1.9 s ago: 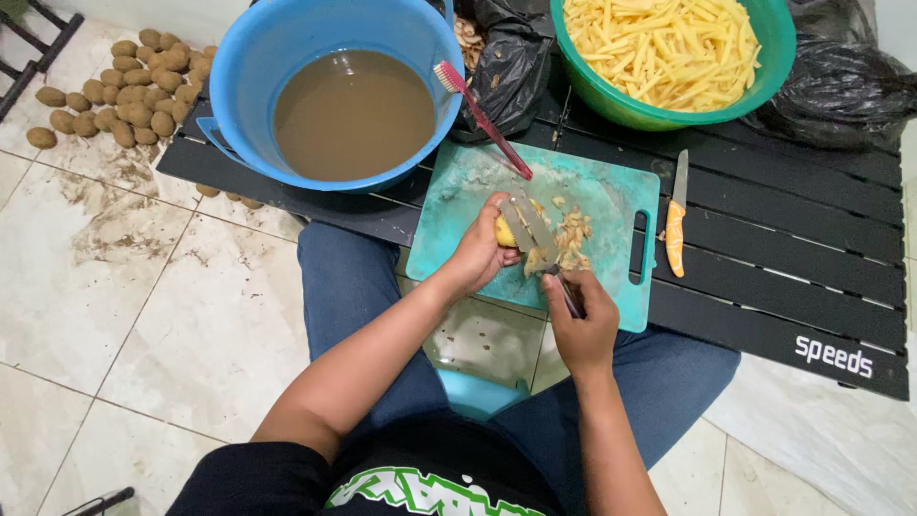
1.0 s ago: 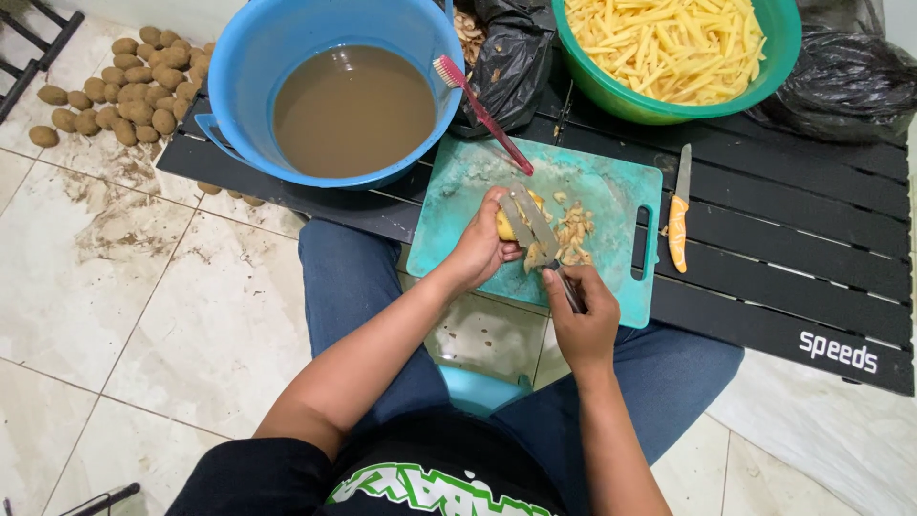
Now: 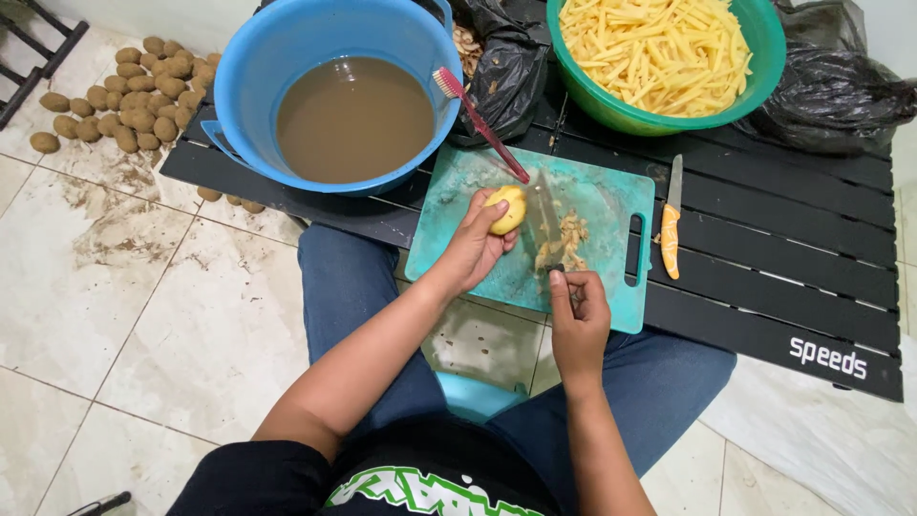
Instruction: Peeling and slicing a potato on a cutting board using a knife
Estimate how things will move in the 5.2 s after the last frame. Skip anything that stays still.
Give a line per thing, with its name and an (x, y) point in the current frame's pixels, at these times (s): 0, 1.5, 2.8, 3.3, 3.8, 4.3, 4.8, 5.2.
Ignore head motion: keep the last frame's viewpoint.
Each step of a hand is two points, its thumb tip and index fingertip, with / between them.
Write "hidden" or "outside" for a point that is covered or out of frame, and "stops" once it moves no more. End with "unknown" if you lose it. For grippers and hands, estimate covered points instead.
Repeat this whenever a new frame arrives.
peeled yellow potato: (506, 209) (524, 211) (517, 233) (519, 224) (524, 233) (516, 237) (521, 235) (515, 220)
steel slotted peeler knife: (550, 244) (536, 256) (551, 244) (578, 240) (563, 241) (544, 256) (590, 229) (557, 251)
left hand: (507, 202)/(503, 196) (499, 202)/(522, 196) (509, 215)/(528, 200) (503, 204)/(532, 197) (509, 219)/(529, 208) (503, 218)/(524, 204) (506, 216)/(535, 205) (512, 213)/(517, 211)
right hand: (562, 274)/(556, 287) (548, 282)/(551, 291) (565, 272)/(564, 285) (588, 268)/(585, 277) (574, 271)/(576, 285) (557, 285)/(563, 298) (601, 255)/(598, 274) (569, 280)/(569, 293)

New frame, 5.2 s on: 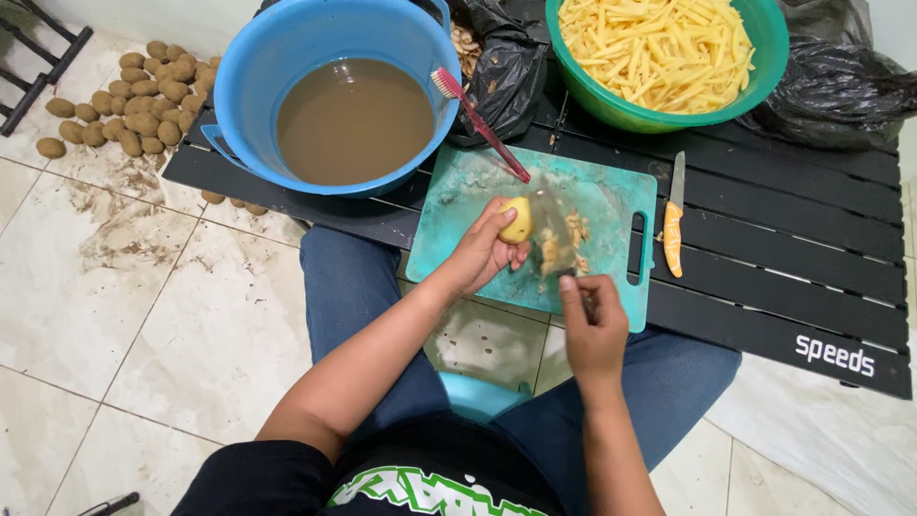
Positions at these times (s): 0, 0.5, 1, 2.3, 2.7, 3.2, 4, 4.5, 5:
peeled yellow potato: (516, 219) (526, 236) (523, 213) (535, 238) (518, 228) (523, 239) (525, 248) (529, 234) (517, 238)
steel slotted peeler knife: (559, 249) (568, 234) (542, 261) (578, 219) (560, 251) (561, 254) (563, 262) (594, 242) (549, 260)
left hand: (514, 212)/(518, 209) (522, 228)/(534, 212) (505, 201)/(525, 192) (520, 220)/(541, 217) (506, 208)/(527, 204) (514, 214)/(531, 204) (518, 221)/(538, 213) (510, 213)/(532, 200) (506, 211)/(526, 205)
right hand: (571, 279)/(571, 292) (577, 263)/(577, 275) (554, 289)/(560, 297) (584, 249)/(586, 259) (572, 279)/(574, 286) (574, 282)/(575, 295) (575, 295)/(579, 306) (606, 275)/(601, 285) (561, 290)/(568, 302)

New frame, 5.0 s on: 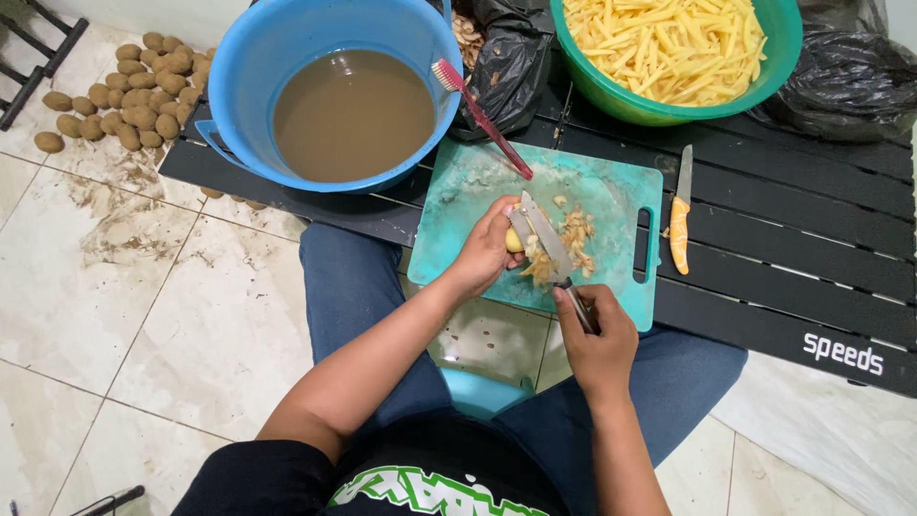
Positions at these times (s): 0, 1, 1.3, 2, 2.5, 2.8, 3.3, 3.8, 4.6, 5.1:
peeled yellow potato: (519, 235) (514, 214) (506, 218) (518, 222) (518, 211) (516, 221) (503, 209) (509, 228) (519, 232) (519, 233)
steel slotted peeler knife: (552, 259) (577, 255) (545, 261) (551, 228) (535, 252) (561, 232) (552, 245) (536, 243) (555, 255) (545, 255)
left hand: (508, 208)/(529, 201) (515, 208)/(513, 197) (500, 196)/(522, 219) (511, 201)/(532, 219) (506, 188)/(527, 207) (509, 195)/(529, 214) (495, 188)/(523, 215) (511, 190)/(528, 217) (512, 203)/(535, 207) (512, 201)/(532, 228)
right hand: (564, 290)/(571, 302) (589, 291)/(585, 299) (558, 291)/(560, 301) (557, 261)/(561, 275) (543, 285)/(552, 296) (571, 264)/(571, 279) (562, 278)/(564, 290) (544, 270)/(550, 291) (568, 286)/(574, 298) (556, 284)/(564, 300)

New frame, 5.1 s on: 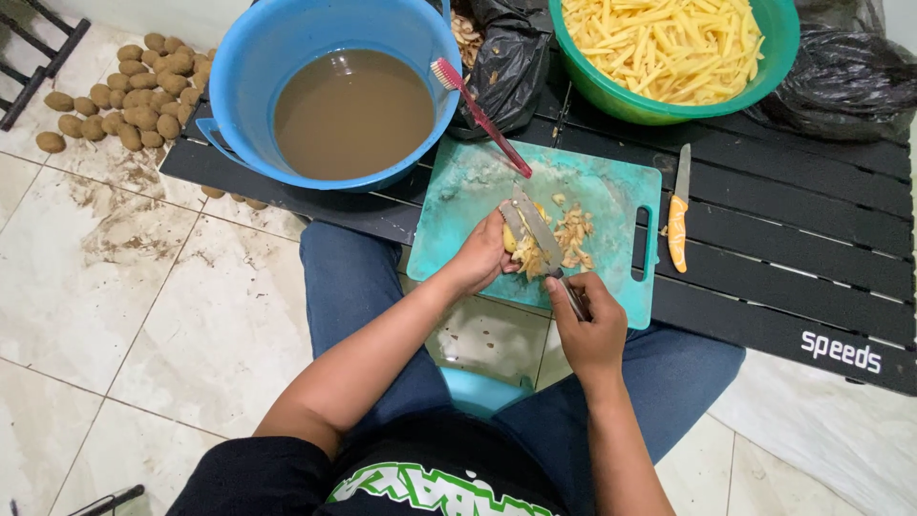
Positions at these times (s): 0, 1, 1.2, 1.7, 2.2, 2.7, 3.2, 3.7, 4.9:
peeled yellow potato: (517, 231) (519, 231) (516, 239) (533, 241) (526, 221) (531, 239) (518, 222) (518, 232) (531, 243)
steel slotted peeler knife: (543, 252) (547, 260) (552, 254) (587, 215) (542, 259) (563, 235) (568, 254) (550, 249) (576, 229)
left hand: (510, 199)/(529, 226) (509, 206)/(527, 214) (516, 206)/(534, 220) (524, 209)/(552, 221) (508, 200)/(525, 202) (522, 215)/(537, 218) (503, 201)/(524, 207) (510, 206)/(527, 215) (525, 215)/(543, 218)
right hand: (554, 281)/(562, 297) (559, 289)/(566, 304) (563, 282)/(571, 299) (597, 246)/(598, 263) (556, 291)/(562, 310) (577, 267)/(579, 280) (579, 283)/(582, 297) (562, 279)/(565, 298) (585, 260)/(586, 273)

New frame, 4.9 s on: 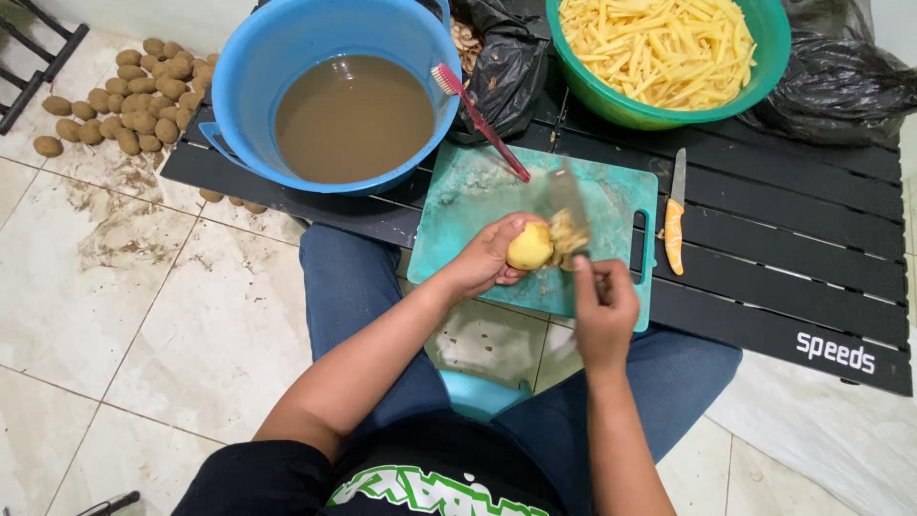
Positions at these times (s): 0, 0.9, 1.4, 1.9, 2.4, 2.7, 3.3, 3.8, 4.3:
peeled yellow potato: (530, 247) (526, 256) (531, 232) (523, 218) (541, 242) (531, 229) (527, 225) (524, 229) (518, 225)
steel slotted peeler knife: (575, 232) (561, 253) (588, 233) (574, 234) (569, 240) (594, 243) (618, 260) (577, 247) (563, 254)
left hand: (524, 218)/(541, 221) (523, 221)/(534, 231) (519, 211)/(538, 203) (514, 216)/(516, 191) (553, 254)/(549, 223) (537, 233)/(532, 211) (525, 221)/(522, 203) (517, 219)/(522, 207) (533, 247)/(525, 202)
right hand: (584, 263)/(584, 276) (577, 282)/(577, 297) (594, 268)/(596, 280) (580, 275)/(596, 268) (578, 288)/(591, 282) (589, 293)/(610, 284) (627, 288)/(613, 283) (593, 286)/(587, 276) (574, 289)/(590, 271)

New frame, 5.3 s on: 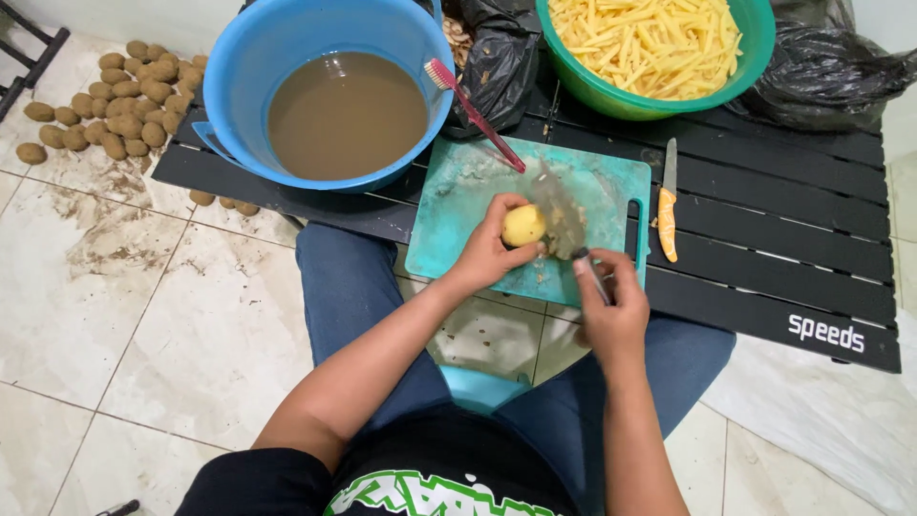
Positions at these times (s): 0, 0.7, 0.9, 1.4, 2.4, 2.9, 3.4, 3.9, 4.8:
steel slotted peeler knife: (570, 234) (580, 230) (556, 254) (572, 238) (555, 255) (581, 238) (555, 248) (557, 260) (559, 261)
left hand: (543, 250)/(527, 203) (547, 259)/(539, 208) (538, 250)/(526, 202) (547, 254)/(534, 208) (534, 250)/(522, 216) (537, 253)/(525, 217) (537, 249)/(520, 218) (537, 251)/(519, 211) (530, 257)/(521, 221)
right hand: (582, 265)/(592, 258) (595, 260)/(600, 255) (570, 281)/(581, 273) (583, 268)/(593, 263) (570, 286)/(578, 278) (593, 273)/(603, 270) (568, 278)/(576, 276) (571, 295)/(577, 288) (573, 292)/(579, 284)

